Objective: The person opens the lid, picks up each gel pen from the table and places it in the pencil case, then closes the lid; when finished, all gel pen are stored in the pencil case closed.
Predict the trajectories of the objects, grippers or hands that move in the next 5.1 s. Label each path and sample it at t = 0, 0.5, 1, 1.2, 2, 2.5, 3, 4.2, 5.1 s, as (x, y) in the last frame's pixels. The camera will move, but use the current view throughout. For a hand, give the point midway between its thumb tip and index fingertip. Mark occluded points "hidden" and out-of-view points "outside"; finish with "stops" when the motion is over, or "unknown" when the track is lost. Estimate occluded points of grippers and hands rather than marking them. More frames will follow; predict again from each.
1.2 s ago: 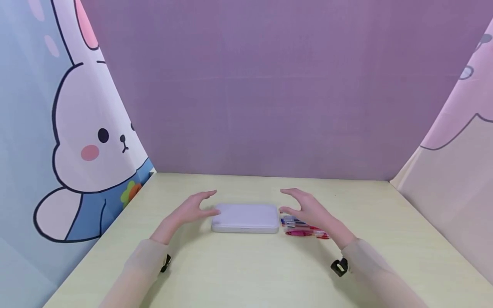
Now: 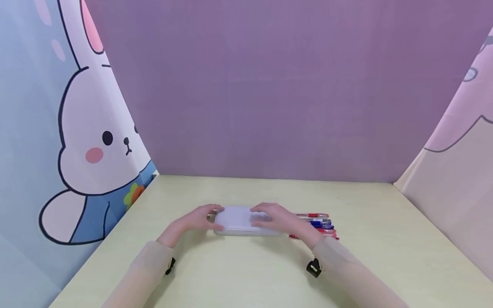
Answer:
right hand: (251, 218) (249, 227) (251, 223) (250, 218) (249, 214) (250, 212) (250, 212) (257, 202) (275, 192)

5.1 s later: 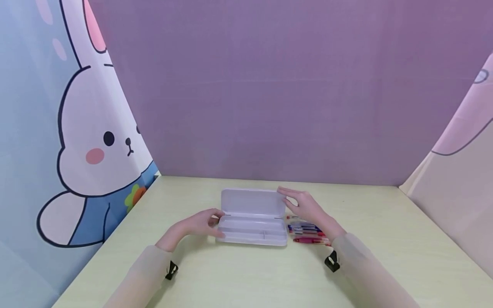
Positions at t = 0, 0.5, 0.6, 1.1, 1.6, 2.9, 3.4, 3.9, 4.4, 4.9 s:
right hand: (278, 196) (280, 197) (280, 197) (280, 197) (280, 198) (307, 202) (320, 208) (325, 212) (322, 216) (324, 219)

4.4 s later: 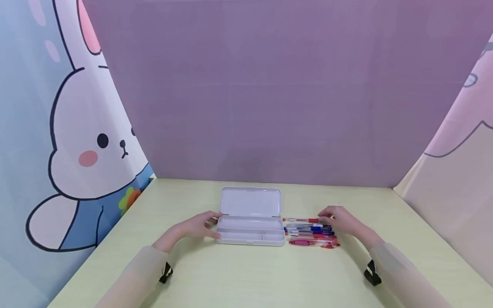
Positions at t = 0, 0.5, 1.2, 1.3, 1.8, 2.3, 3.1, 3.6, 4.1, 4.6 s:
red capped gel pen: (305, 220) (306, 220) (306, 218) (306, 217) (307, 216) (301, 212) (280, 210) (265, 214) (255, 215) (250, 220)
right hand: (318, 218) (320, 220) (322, 220) (323, 220) (326, 216) (320, 212) (299, 213) (283, 215) (272, 217) (267, 218)

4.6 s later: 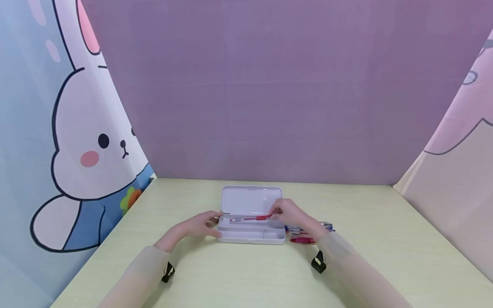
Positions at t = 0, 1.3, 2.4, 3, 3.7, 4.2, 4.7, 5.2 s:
right hand: (269, 217) (268, 220) (273, 213) (284, 207) (306, 211) (316, 215) (318, 217) (320, 221)

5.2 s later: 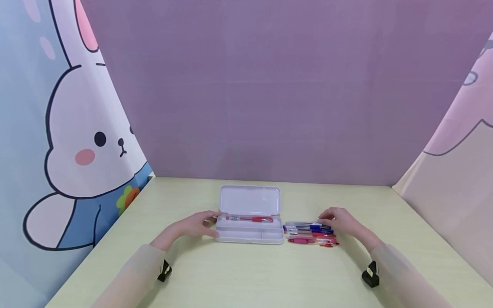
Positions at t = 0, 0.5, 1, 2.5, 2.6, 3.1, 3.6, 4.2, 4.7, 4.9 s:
clear white gel pen: (307, 223) (307, 223) (307, 224) (295, 211) (292, 211) (279, 211) (265, 214) (251, 216) (247, 220) (247, 221)
right hand: (318, 222) (319, 224) (320, 224) (307, 214) (304, 214) (291, 213) (279, 216) (264, 217) (259, 221) (260, 222)

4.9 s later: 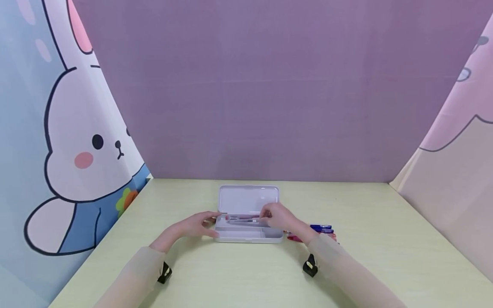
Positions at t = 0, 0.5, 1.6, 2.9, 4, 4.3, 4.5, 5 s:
right hand: (260, 221) (260, 222) (260, 220) (285, 211) (314, 216) (318, 218) (318, 220) (319, 222)

